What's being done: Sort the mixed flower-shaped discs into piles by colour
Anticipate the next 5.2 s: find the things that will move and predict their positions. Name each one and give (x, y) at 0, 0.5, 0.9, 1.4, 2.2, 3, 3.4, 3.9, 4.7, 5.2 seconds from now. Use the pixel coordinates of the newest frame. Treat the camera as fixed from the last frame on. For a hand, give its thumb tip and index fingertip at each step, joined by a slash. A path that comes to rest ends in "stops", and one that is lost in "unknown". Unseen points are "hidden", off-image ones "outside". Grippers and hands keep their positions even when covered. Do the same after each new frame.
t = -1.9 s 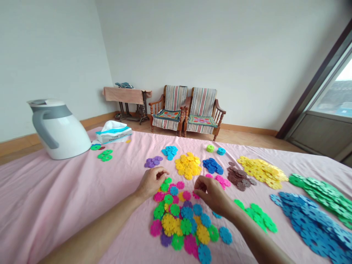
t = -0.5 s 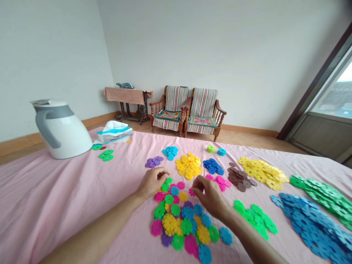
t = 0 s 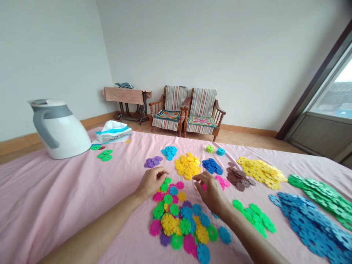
small pink flower disc: (180, 185) (180, 186) (185, 191) (197, 182) hidden (205, 187) hidden hidden hidden hidden
small light blue flower disc: (175, 199) (175, 199) (175, 199) (175, 199) hidden hidden (187, 194) (168, 156) hidden hidden
light blue flower disc: (216, 215) (216, 215) (216, 215) (216, 215) (216, 215) (216, 215) (216, 215) (216, 215) (217, 210) (187, 162)
left hand: (166, 175)/(170, 176) (170, 180)/(175, 181) (169, 180)/(175, 181) (169, 181)/(175, 182) (164, 195)/(179, 190) (189, 223)/(200, 215) (186, 195)/(193, 196) (166, 148)/(168, 147) (220, 219)/(226, 213) (185, 163)/(186, 167)
right hand: (199, 183)/(194, 182) (188, 192)/(179, 186) (189, 193)/(187, 192) (201, 181)/(200, 184) (195, 189)/(193, 191) (209, 182)/(206, 187) (222, 182)/(219, 187) (228, 180)/(226, 186) (234, 179)/(231, 184) (231, 181)/(229, 185)

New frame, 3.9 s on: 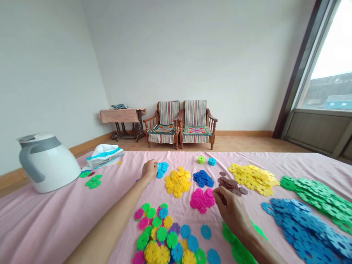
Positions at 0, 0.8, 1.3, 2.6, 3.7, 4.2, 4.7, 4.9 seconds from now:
light blue flower disc: (206, 232) (207, 231) (177, 179) hidden hidden hidden hidden hidden
light blue flower disc: (214, 257) (214, 257) (214, 257) (218, 258) (162, 174) hidden hidden hidden
left hand: (156, 166)/(159, 165) (208, 241)/(214, 232) (173, 180)/(175, 185) outside/(214, 261) (161, 174)/(162, 173) (155, 196)/(158, 197) (159, 199)/(162, 201) (157, 198)/(161, 200)
right hand: (215, 193)/(215, 200) (221, 192)/(220, 198) (219, 194)/(219, 199) (219, 194)/(218, 199) (217, 197)/(216, 202) (212, 202)/(210, 206) (199, 231)/(195, 232) (199, 247)/(193, 241)

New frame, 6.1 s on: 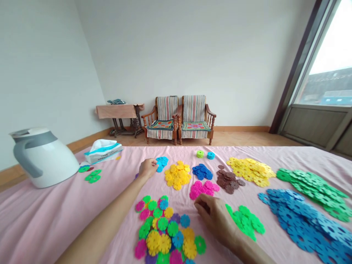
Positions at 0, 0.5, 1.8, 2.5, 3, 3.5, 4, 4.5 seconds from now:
small light blue flower disc: (164, 205) (164, 205) (159, 168) hidden hidden hidden hidden hidden
light blue flower disc: (178, 239) (178, 239) (178, 239) (178, 239) (169, 194) (165, 170) (164, 165) hidden
left hand: (157, 166)/(157, 165) (163, 190)/(166, 189) (159, 165)/(158, 164) (174, 232)/(179, 225) (180, 229)/(185, 230) (164, 170)/(163, 173) (164, 167)/(165, 166) (187, 227)/(193, 224)

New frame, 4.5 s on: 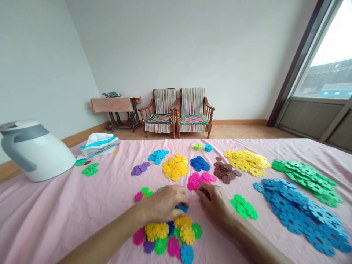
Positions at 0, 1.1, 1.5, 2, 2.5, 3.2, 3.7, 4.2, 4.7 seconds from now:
light blue flower disc: (171, 207) (171, 207) (171, 207) (171, 207) (173, 206) (159, 161) hidden hidden hidden
right hand: (200, 193)/(200, 198) (201, 193)/(199, 199) (200, 194)/(199, 199) (201, 194)/(200, 200) (200, 195)/(200, 201) (200, 194)/(199, 200) (200, 195)/(199, 200) (196, 243)/(191, 222) (194, 220)/(189, 222)

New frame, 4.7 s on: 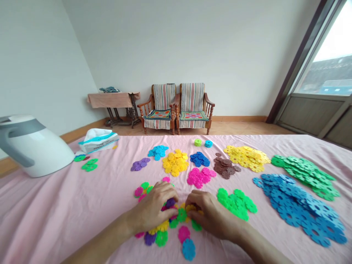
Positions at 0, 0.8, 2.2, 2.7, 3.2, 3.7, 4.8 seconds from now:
yellow flower disc: hidden (193, 206) (193, 205) (194, 206) (190, 190) (178, 161) hidden
yellow flower disc: hidden (185, 208) (185, 208) (185, 208) (185, 208) (185, 208) (180, 169)
left hand: (179, 213)/(178, 206) (165, 185)/(164, 190) (160, 178)/(159, 183) (159, 178)/(159, 182) (158, 179)/(159, 182) (160, 181)/(162, 184) (160, 181)/(162, 184)
right hand: (194, 214)/(189, 216) (203, 217)/(202, 211) (199, 210)/(192, 208) (199, 207)/(193, 208) (193, 189)/(188, 188) (183, 165)/(179, 164) (183, 169)/(181, 169)

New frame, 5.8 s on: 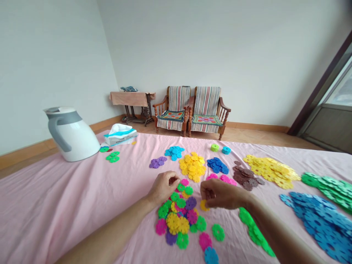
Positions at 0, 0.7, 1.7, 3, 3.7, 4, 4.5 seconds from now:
yellow flower disc: (184, 225) (184, 225) (194, 182) hidden hidden hidden hidden
light blue flower disc: (211, 256) (211, 256) (211, 256) (204, 221) (179, 177) (181, 182) (181, 192)
left hand: (179, 181)/(180, 184) (175, 176)/(177, 179) (174, 176)/(176, 179) (177, 177)/(180, 178) (182, 178)/(182, 181) (183, 184)/(186, 183) (185, 193)/(185, 196)
right hand: (210, 205)/(206, 202) (194, 187)/(192, 190) (197, 182)/(195, 180) (210, 223)/(207, 222) (182, 239)/(173, 225) (201, 222)/(194, 224) (194, 220)/(192, 227)

